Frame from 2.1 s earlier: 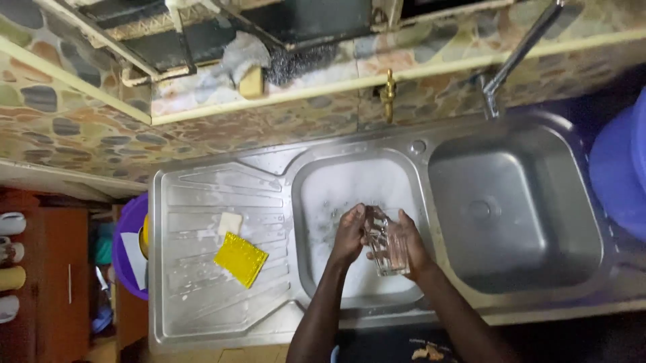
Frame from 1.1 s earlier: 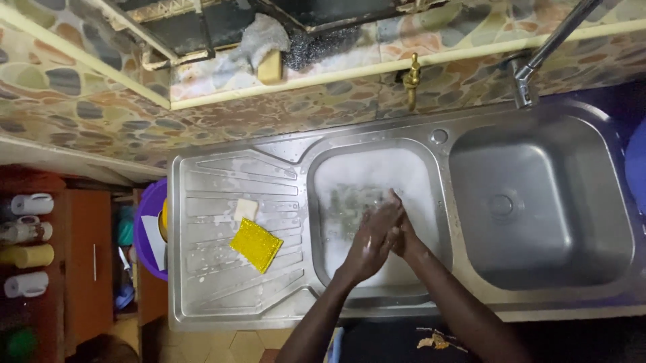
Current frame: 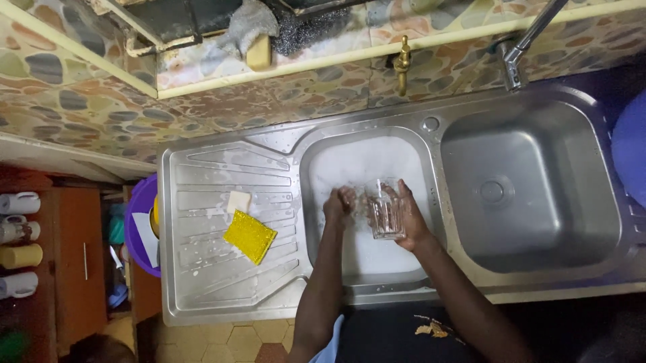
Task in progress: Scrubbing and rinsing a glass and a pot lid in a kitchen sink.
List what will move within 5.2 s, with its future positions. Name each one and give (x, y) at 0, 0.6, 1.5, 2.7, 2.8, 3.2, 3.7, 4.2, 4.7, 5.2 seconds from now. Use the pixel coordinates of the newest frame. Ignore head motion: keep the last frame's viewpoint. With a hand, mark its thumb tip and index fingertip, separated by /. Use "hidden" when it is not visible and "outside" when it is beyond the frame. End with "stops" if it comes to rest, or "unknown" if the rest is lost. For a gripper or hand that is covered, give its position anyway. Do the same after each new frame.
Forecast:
clear drinking glass: (386, 211) (368, 207) (368, 211) (374, 216) (383, 210) (368, 205) (379, 229) (407, 224) (511, 201) (496, 190)
left hand: (337, 183)/(348, 187) (373, 214)/(353, 186) (371, 210)/(356, 207) (395, 226)/(375, 196) (397, 229)/(379, 198) (390, 215)/(383, 204) (367, 225)/(391, 221) (402, 223)/(424, 221) (530, 220)/(511, 211) (519, 200)/(492, 198)
right hand: (401, 179)/(379, 186) (378, 182)/(377, 188) (380, 190)/(371, 193) (375, 220)/(381, 224) (375, 221)/(381, 220) (364, 196)/(361, 185) (399, 205)/(399, 193) (453, 220)/(439, 207) (545, 197)/(532, 201) (549, 194)/(536, 203)

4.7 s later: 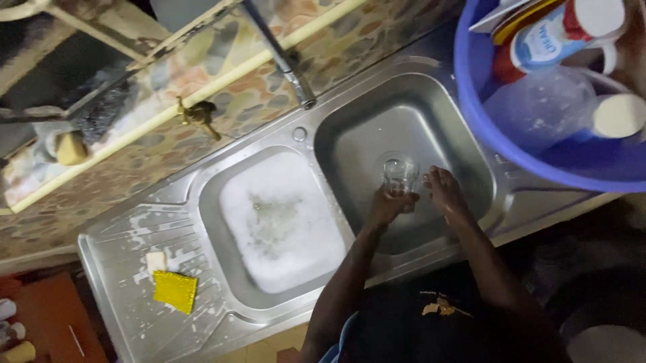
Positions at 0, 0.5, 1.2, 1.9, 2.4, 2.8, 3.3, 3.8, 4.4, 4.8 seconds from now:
left hand: (417, 196)/(406, 190) (418, 174)/(400, 176) (385, 165)/(378, 172) (324, 190)/(330, 192) (272, 274)/(274, 258) (234, 313)/(237, 292) (254, 331)/(252, 315) outside outside outside
right hand: (432, 167)/(431, 170) (441, 160)/(441, 168) (432, 161)/(434, 170) (359, 191)/(352, 191) (299, 241)/(301, 229) (248, 268)/(253, 252) (274, 256)/(277, 243) (244, 328)/(246, 318) outside outside

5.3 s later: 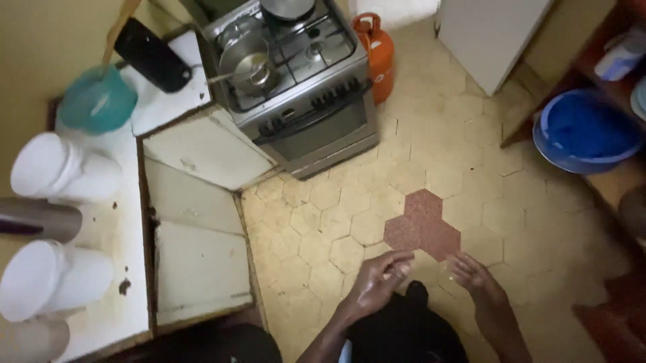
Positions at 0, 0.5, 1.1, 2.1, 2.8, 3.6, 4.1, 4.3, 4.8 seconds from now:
large aluminium pot lid: (288, 5) (288, 5) (288, 5) (288, 5) outside (326, 16) (324, 10) (326, 12) (352, 32)
glass pot lid with metal handle: (240, 40) (240, 40) (240, 40) (240, 40) (240, 40) (240, 40) (248, 45) (246, 15) outside
left hand: (406, 265)/(413, 253) (354, 206)/(362, 200) (310, 122)/(319, 122) (291, 30)/(294, 36) (280, 17)/(277, 17) outside/(275, 2) (242, 33)/(244, 43) (243, 3)/(246, 18) outside
right hand: (472, 276)/(457, 255) (400, 198)/(392, 196) (348, 120)/(344, 127) (357, 34)/(355, 46) (332, 5)/(328, 24) (334, 23)/(339, 30) (330, 15)/(336, 22) (332, 20)/(338, 27) (361, 41)/(365, 51)

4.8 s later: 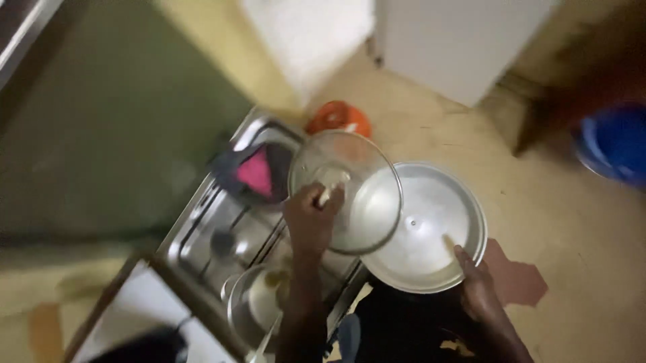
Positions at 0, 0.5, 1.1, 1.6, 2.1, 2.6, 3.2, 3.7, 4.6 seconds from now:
large aluminium pot lid: (422, 227) (556, 319) outside outside outside outside outside outside outside
glass pot lid with metal handle: (344, 192) (562, 316) outside outside outside outside outside outside outside
left hand: (339, 186)/(315, 213) (582, 313)/(529, 314) outside outside outside outside outside outside outside
right hand: (456, 248)/(447, 237) (568, 353)/(544, 334) outside outside outside outside outside outside outside

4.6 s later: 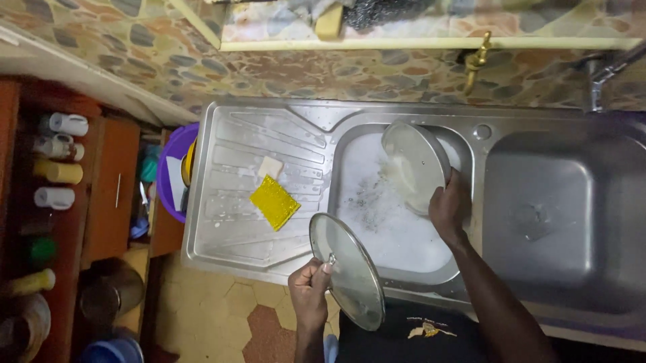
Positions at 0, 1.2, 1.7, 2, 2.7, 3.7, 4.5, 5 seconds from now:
large aluminium pot lid: (415, 167) (385, 212) stops
glass pot lid with metal handle: (347, 270) (366, 251) (380, 248) (385, 251) (398, 220) (420, 160) (398, 162) (398, 162)
left hand: (329, 264)/(323, 288) (347, 237)/(351, 250) (371, 243)/(378, 244) (376, 254)/(376, 251) (366, 247)/(370, 238) (344, 243)/(353, 237) (337, 240)/(348, 235) (369, 203)/(370, 203)
right hand: (444, 189)/(446, 177) (388, 232)/(377, 234) (403, 246)/(400, 236) (410, 251)/(408, 244) (430, 218)/(436, 203) (439, 144)/(435, 140) (424, 189)/(440, 190) (386, 238)/(397, 216)

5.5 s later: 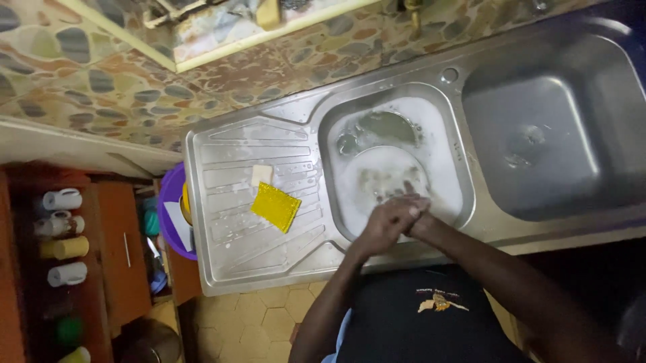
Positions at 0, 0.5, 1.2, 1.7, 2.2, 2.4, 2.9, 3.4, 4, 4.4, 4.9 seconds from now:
clear drinking glass: (524, 149) (524, 149) (524, 149) (533, 137) (509, 151) (508, 150) (547, 141) (552, 141) (582, 141) (553, 160) (564, 147)
left hand: (401, 204)/(406, 217) (380, 177)/(394, 191) (401, 166)/(411, 163) (537, 141)/(515, 131) (539, 157)/(519, 154) (555, 168)/(516, 170) (582, 144)/(546, 146) (483, 137)/(493, 139) (597, 133)/(583, 102) (564, 132)/(545, 142) (488, 137)/(494, 134)
right hand: (384, 218)/(386, 213) (368, 216)/(379, 225) (532, 184)/(511, 173) (591, 146)/(564, 150) (578, 150)/(572, 155) (568, 129)/(557, 152) (547, 132)/(538, 127) (578, 103)/(551, 119) (578, 127)/(536, 122) (555, 122)/(519, 142) (591, 106)/(544, 128)

